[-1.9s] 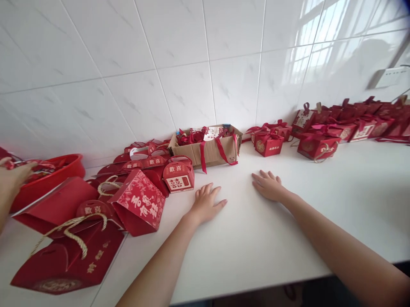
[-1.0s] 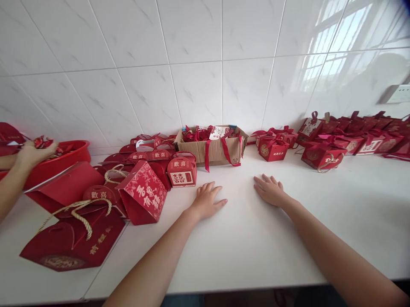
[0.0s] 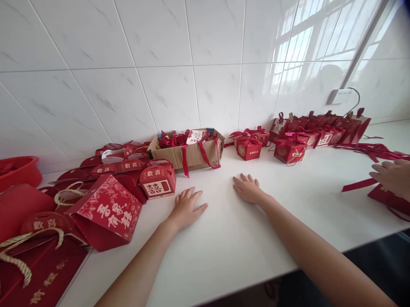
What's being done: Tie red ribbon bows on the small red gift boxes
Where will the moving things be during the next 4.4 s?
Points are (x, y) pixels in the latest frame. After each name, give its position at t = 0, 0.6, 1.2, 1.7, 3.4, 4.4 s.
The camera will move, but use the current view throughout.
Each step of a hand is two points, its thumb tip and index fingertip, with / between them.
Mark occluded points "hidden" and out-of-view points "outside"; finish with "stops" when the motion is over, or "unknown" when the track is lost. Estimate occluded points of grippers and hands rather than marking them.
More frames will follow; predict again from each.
small red gift box with cord handle: (158, 180) (162, 176) (195, 191) (195, 192) (198, 204) (198, 207)
red satin ribbon: (204, 154) (204, 154) (204, 154) (204, 154) (271, 182) (248, 196)
left hand: (206, 204)/(203, 193) (175, 180)/(149, 170) (197, 193)/(187, 175) (190, 188)/(195, 178) (192, 199)/(199, 198) (200, 189)/(204, 186)

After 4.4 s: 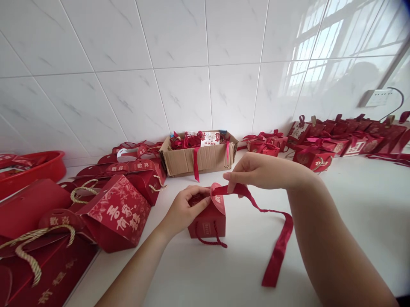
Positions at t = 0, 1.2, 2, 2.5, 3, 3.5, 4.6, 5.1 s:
red satin ribbon: (269, 211) (266, 214) (242, 206) (236, 209) (245, 225) (246, 223) (249, 228) (249, 230)
left hand: (213, 197)/(216, 193) (206, 191)/(207, 196) (202, 199)/(196, 191) (181, 186)/(180, 181) (180, 188)/(179, 181) (179, 188)/(179, 182) (181, 187)/(180, 181) (186, 184)/(185, 193)
right hand: (224, 178)/(236, 196) (221, 184)/(242, 192) (225, 142)/(225, 149) (200, 176)/(209, 180) (197, 185)/(204, 188) (197, 187)/(202, 190) (192, 189)/(197, 192) (195, 187)/(194, 192)

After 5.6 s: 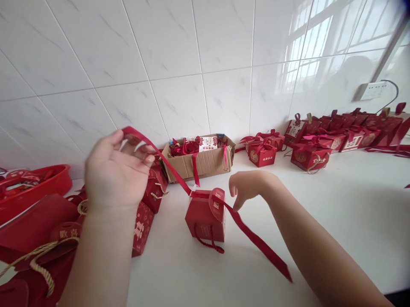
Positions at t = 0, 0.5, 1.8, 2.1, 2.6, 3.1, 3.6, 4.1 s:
small red gift box with cord handle: (206, 217) (206, 217) (209, 230) (207, 233) (210, 235) (209, 236) (204, 236) (196, 245)
red satin ribbon: (190, 191) (180, 196) (175, 206) (174, 211) (177, 208) (180, 206) (193, 214) (188, 222)
left hand: (127, 141)/(127, 142) (102, 138)/(114, 144) (108, 142)/(117, 148) (105, 141)/(115, 147) (137, 156)/(135, 139) (138, 154)/(135, 132) (127, 154)/(107, 145) (134, 146)/(126, 133)
right hand: (235, 213)/(233, 201) (231, 206)/(237, 202) (242, 156)/(237, 150) (247, 145)/(243, 146) (238, 129)/(220, 131) (240, 126)/(236, 124) (253, 118)/(249, 120) (244, 124)/(241, 133)

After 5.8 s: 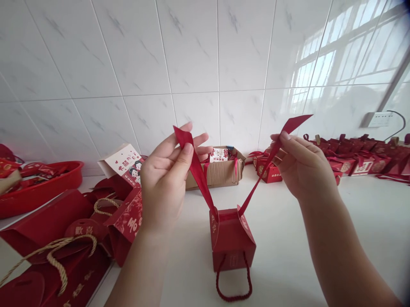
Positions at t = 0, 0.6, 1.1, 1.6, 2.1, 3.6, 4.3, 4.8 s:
small red gift box with cord handle: (232, 240) (230, 241) (228, 246) (225, 253) stops
red satin ribbon: (227, 217) (226, 216) (215, 216) (228, 227) (256, 228) (219, 181) (223, 222) (222, 225)
left hand: (196, 146)/(195, 129) (191, 146)/(183, 137) (187, 143)/(176, 136) (214, 155)/(209, 150) (239, 168)/(218, 162) (211, 185)/(222, 192) (112, 248)/(137, 232) (184, 234)/(187, 227)
right hand: (282, 134)/(275, 140) (280, 135)/(274, 145) (281, 133)/(275, 143) (257, 149)/(250, 153) (237, 164)/(236, 181) (234, 190)/(218, 189) (299, 211)/(286, 216) (257, 220)/(253, 221)

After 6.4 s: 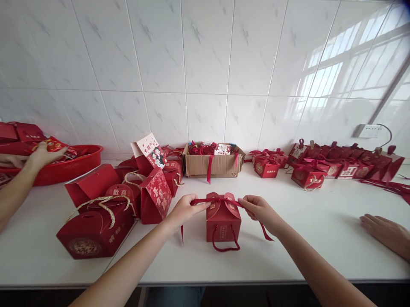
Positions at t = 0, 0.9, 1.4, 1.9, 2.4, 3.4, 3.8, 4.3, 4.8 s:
red satin ribbon: (221, 200) (221, 203) (221, 206) (224, 206) (226, 202) (233, 186) (227, 193) (226, 195) (226, 186)
left hand: (211, 202)/(199, 207) (212, 204)/(193, 206) (203, 207)/(182, 211) (207, 199)/(201, 210) (222, 204)/(215, 201) (228, 186)/(227, 191) (218, 188)/(218, 181) (213, 191)/(205, 205) (237, 172)/(235, 175)
right hand: (238, 198)/(248, 210) (243, 200)/(252, 212) (248, 204)/(257, 214) (246, 201)/(244, 217) (237, 192)/(247, 200) (239, 189)/(233, 188) (230, 191)/(228, 197) (231, 192)/(227, 199) (226, 196)/(224, 203)

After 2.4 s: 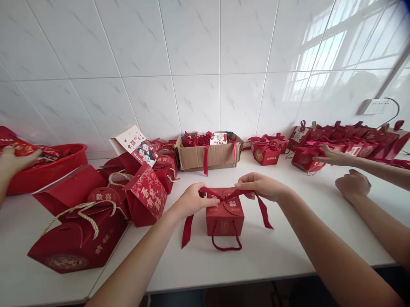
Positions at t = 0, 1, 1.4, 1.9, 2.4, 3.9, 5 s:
red satin ribbon: (224, 199) (231, 181) (224, 189) (224, 191) (223, 181) (221, 185) (221, 186)
left hand: (220, 201)/(212, 197) (225, 181)/(224, 186) (214, 184)/(213, 175) (208, 187)/(200, 204) (234, 165)/(232, 168) (221, 188)/(220, 186) (217, 187)/(218, 185)
right hand: (235, 187)/(248, 194) (238, 184)/(231, 183) (228, 186)/(226, 193) (229, 187)/(225, 195) (224, 193)/(221, 200) (224, 186)/(227, 184) (226, 190)/(222, 191)

